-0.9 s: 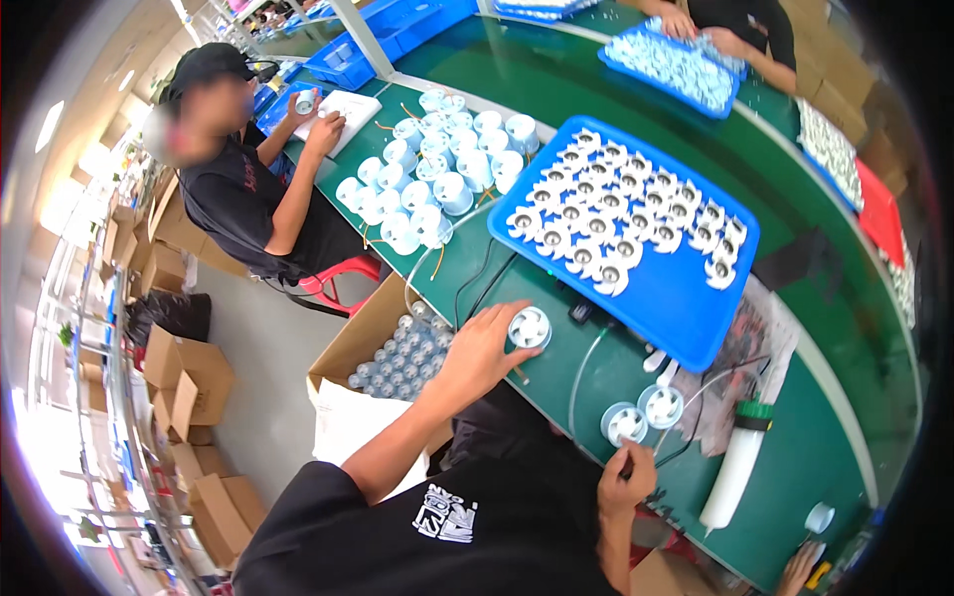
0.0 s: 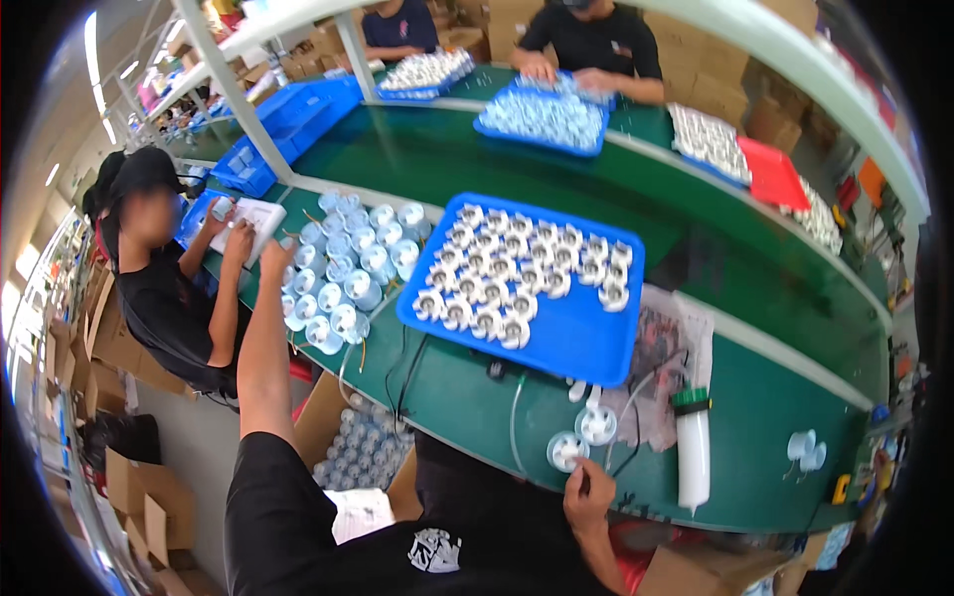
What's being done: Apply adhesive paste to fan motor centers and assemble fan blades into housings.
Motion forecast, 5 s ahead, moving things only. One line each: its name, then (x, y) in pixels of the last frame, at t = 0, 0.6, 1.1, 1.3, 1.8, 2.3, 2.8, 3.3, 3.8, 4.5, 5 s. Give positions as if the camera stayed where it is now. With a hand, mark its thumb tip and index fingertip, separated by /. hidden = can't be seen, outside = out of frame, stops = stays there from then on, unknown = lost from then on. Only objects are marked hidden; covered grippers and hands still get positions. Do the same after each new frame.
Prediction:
pair of light blue fan housings with white blades: (583, 438) (583, 438) (596, 426) (581, 419) (373, 228) (301, 199) hidden hidden hidden hidden hidden
light blue fan housing with motor: (801, 446) (801, 446) (801, 446) (801, 446) (801, 446) (801, 446) (801, 446) (801, 446) (797, 451) (563, 436) (563, 434)
light blue fan housing with motor: (814, 457) (814, 457) (814, 457) (814, 457) (814, 457) (814, 457) (814, 457) (814, 457) (812, 457) (595, 416) (596, 420)
left hand: (305, 242)/(285, 241) (562, 450)/(580, 421) (570, 432)/(577, 424) (562, 432)/(560, 426) (365, 231)/(362, 216) (290, 198)/(278, 205) (419, 194)/(413, 195) (454, 393)/(438, 407) (484, 413)/(480, 419) (497, 400)/(501, 415) (467, 386)/(470, 411)
right hand: (576, 467)/(575, 459) (584, 473)/(584, 467) (608, 467)/(607, 455) (600, 470)/(601, 459) (599, 468)/(598, 459) (591, 474)/(590, 466) (565, 468)/(568, 457) (786, 437)/(795, 430) (808, 453)/(814, 461) (582, 434)/(592, 434) (667, 452)/(658, 462)

